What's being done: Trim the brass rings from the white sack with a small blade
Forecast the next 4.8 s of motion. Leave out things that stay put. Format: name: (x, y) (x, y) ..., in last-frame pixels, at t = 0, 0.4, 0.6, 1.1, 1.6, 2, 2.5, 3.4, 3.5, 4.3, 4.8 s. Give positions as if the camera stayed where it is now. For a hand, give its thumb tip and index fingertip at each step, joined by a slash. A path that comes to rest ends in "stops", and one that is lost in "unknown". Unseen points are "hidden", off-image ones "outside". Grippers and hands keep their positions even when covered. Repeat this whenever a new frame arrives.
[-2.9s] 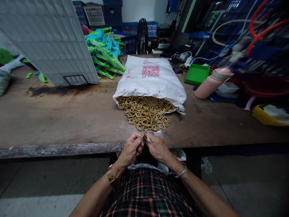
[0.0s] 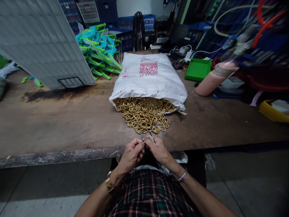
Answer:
small blade with white handle: (152, 139) (148, 145) (147, 145) (147, 146) (148, 128) (147, 124) (149, 137) (150, 135) (149, 140) (147, 138) (146, 135)
handful of brass rings: (139, 151) (140, 150) (140, 151) (139, 152) (134, 155) (131, 153) (136, 147) (137, 148) (137, 148) (136, 158) (131, 156)
brass ring: (143, 143) (144, 143) (144, 143) (144, 144) (138, 148) hidden hidden hidden hidden hidden hidden
brass ring: hidden hidden hidden hidden hidden hidden (140, 136) (141, 138) (141, 139) (142, 144) hidden
left hand: (143, 142)/(142, 147) (143, 141)/(142, 146) (143, 142)/(142, 147) (143, 143)/(142, 149) (137, 144)/(141, 149) (133, 142)/(135, 144) (138, 137)/(139, 138) (140, 139)/(140, 144) (140, 139)/(140, 144) (140, 145)/(140, 151) (134, 144)/(137, 142)
right hand: (145, 138)/(146, 144) (148, 146)/(145, 149) (148, 147)/(145, 148) (149, 148)/(145, 149) (149, 130)/(146, 123) (147, 125)/(145, 124) (143, 135)/(141, 136) (145, 135)/(144, 140) (145, 139)/(144, 143) (148, 141)/(144, 139) (146, 136)/(144, 132)

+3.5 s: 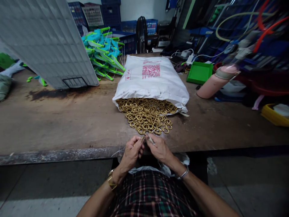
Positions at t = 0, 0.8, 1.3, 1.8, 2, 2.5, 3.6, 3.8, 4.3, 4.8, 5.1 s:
small blade with white handle: (151, 140) (149, 139) (148, 135) (152, 138) (152, 139) (150, 139) (152, 138) (151, 140) (148, 144) (145, 145) (158, 136)
handful of brass rings: (140, 148) (139, 157) (133, 155) (132, 145) (135, 146) (137, 148) (139, 153) (139, 154) (138, 153) (138, 153) (140, 159)
brass ring: hidden hidden (145, 128) (145, 138) (142, 141) (142, 139) (143, 143) (143, 143) (143, 143) (142, 144) (145, 146)
left hand: (142, 139)/(142, 144) (143, 145)/(143, 151) (137, 143)/(139, 142) (141, 140)/(140, 140) (143, 142)/(144, 141) (141, 137)/(141, 140) (143, 143)/(144, 146) (143, 144)/(144, 148) (142, 142)/(142, 145) (143, 144)/(141, 148) (143, 148)/(144, 150)
right hand: (147, 140)/(146, 144) (150, 141)/(147, 140) (148, 137)/(146, 133) (146, 137)/(145, 139) (144, 138)/(145, 142) (144, 138)/(144, 142) (145, 138)/(147, 144) (145, 140)/(145, 144) (148, 146)/(145, 148) (149, 149)/(144, 146) (159, 138)/(155, 136)

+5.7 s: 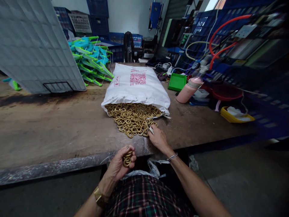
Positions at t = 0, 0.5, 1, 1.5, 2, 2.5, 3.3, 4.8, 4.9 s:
small blade with white handle: (151, 130) (142, 142) (140, 142) (137, 147) (142, 142) (149, 133) (150, 135) (146, 137) (146, 138)
handful of brass rings: (127, 159) (128, 153) (129, 156) (128, 157) (131, 168) hidden hidden hidden hidden
brass ring: hidden (135, 141) (133, 144) (133, 147) (140, 160) hidden hidden hidden hidden
brass ring: hidden hidden hidden hidden hidden hidden (144, 138) (138, 142) (136, 143)
left hand: (130, 147)/(132, 149) (131, 142)/(132, 142) (133, 145)/(133, 149) (133, 145)/(132, 149) (139, 161)/(138, 167) (134, 162)/(133, 161) (140, 143)/(139, 141) (139, 141)/(138, 145) (139, 141)/(137, 145)
right hand: (149, 130)/(149, 130) (139, 142)/(137, 142) (134, 141)/(135, 145) (138, 149)/(136, 150) (145, 145)/(140, 143) (147, 134)/(147, 133) (147, 134)/(144, 131) (142, 138)/(142, 143) (142, 139)/(142, 144)

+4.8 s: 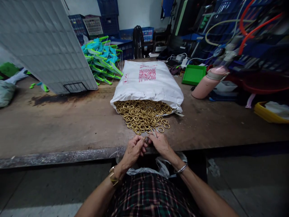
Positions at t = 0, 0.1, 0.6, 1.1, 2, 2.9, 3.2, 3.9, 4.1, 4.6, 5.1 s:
small blade with white handle: (154, 134) (155, 136) (149, 142) (150, 138) (148, 140) (150, 140) (146, 144) (146, 143) (149, 139) (147, 139) (149, 142)
brass ring: (146, 140) (144, 140) (144, 141) (142, 140) stops
left hand: (146, 138)/(145, 143) (146, 138)/(145, 142) (145, 139)/(144, 144) (139, 139)/(141, 143) (141, 141)/(139, 142) (142, 143)/(141, 145) stops
right hand: (150, 135)/(150, 141) (151, 137)/(150, 141) (151, 144)/(148, 143) (144, 137)/(145, 146) (141, 139)/(145, 146) (146, 140)/(146, 145) (146, 147)/(144, 150) (148, 144)/(145, 146) (146, 139)/(143, 141) (141, 140)/(140, 143) (145, 141)/(144, 146)

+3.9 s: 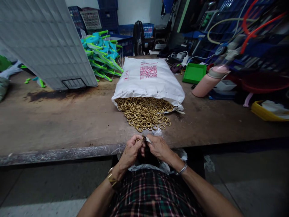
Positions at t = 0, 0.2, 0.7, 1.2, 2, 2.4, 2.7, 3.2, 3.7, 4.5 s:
small blade with white handle: (148, 140) (151, 136) (149, 136) (151, 139) (156, 131) (166, 125) (164, 130) (152, 140) (156, 136) (154, 145)
small bunch of brass rings: hidden hidden hidden hidden hidden hidden (159, 127) (145, 141) (150, 140) (151, 142)
left hand: (143, 139)/(143, 141) (143, 140)/(143, 141) (144, 140)/(144, 142) (143, 140)/(143, 142) (144, 142)/(144, 145) (145, 141)/(146, 146) (143, 142)/(143, 144) (143, 141)/(144, 142) (149, 140)/(150, 145) (149, 142)/(149, 146)
right hand: (150, 141)/(147, 143) (148, 136)/(145, 137) (143, 136)/(142, 140) (147, 138)/(146, 143) (158, 133)/(155, 132) (164, 126)/(165, 125) (159, 129)/(158, 130) (146, 139)/(144, 141) (150, 136)/(150, 140) (155, 147)/(152, 148)

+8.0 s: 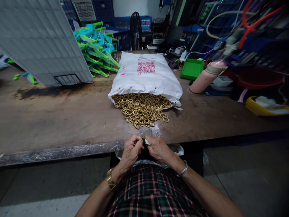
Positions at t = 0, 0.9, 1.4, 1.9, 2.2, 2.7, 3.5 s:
small blade with white handle: (147, 142) (157, 122) (156, 125) (150, 133) (149, 133) (150, 131) (151, 131)
small bunch of brass rings: (143, 139) (137, 149) (137, 150) hidden hidden hidden hidden
brass ring: hidden hidden (153, 128) (144, 135) stops
left hand: (144, 139)/(142, 144) (141, 138)/(142, 139) (143, 137)/(142, 141) (144, 135)/(143, 137) (145, 137)/(142, 142) stops
right hand: (148, 144)/(145, 145) (157, 124)/(156, 123) (156, 126)/(154, 125) (144, 132)/(144, 136) (143, 133)/(143, 135) (144, 131)/(145, 138) (145, 132)/(145, 137)

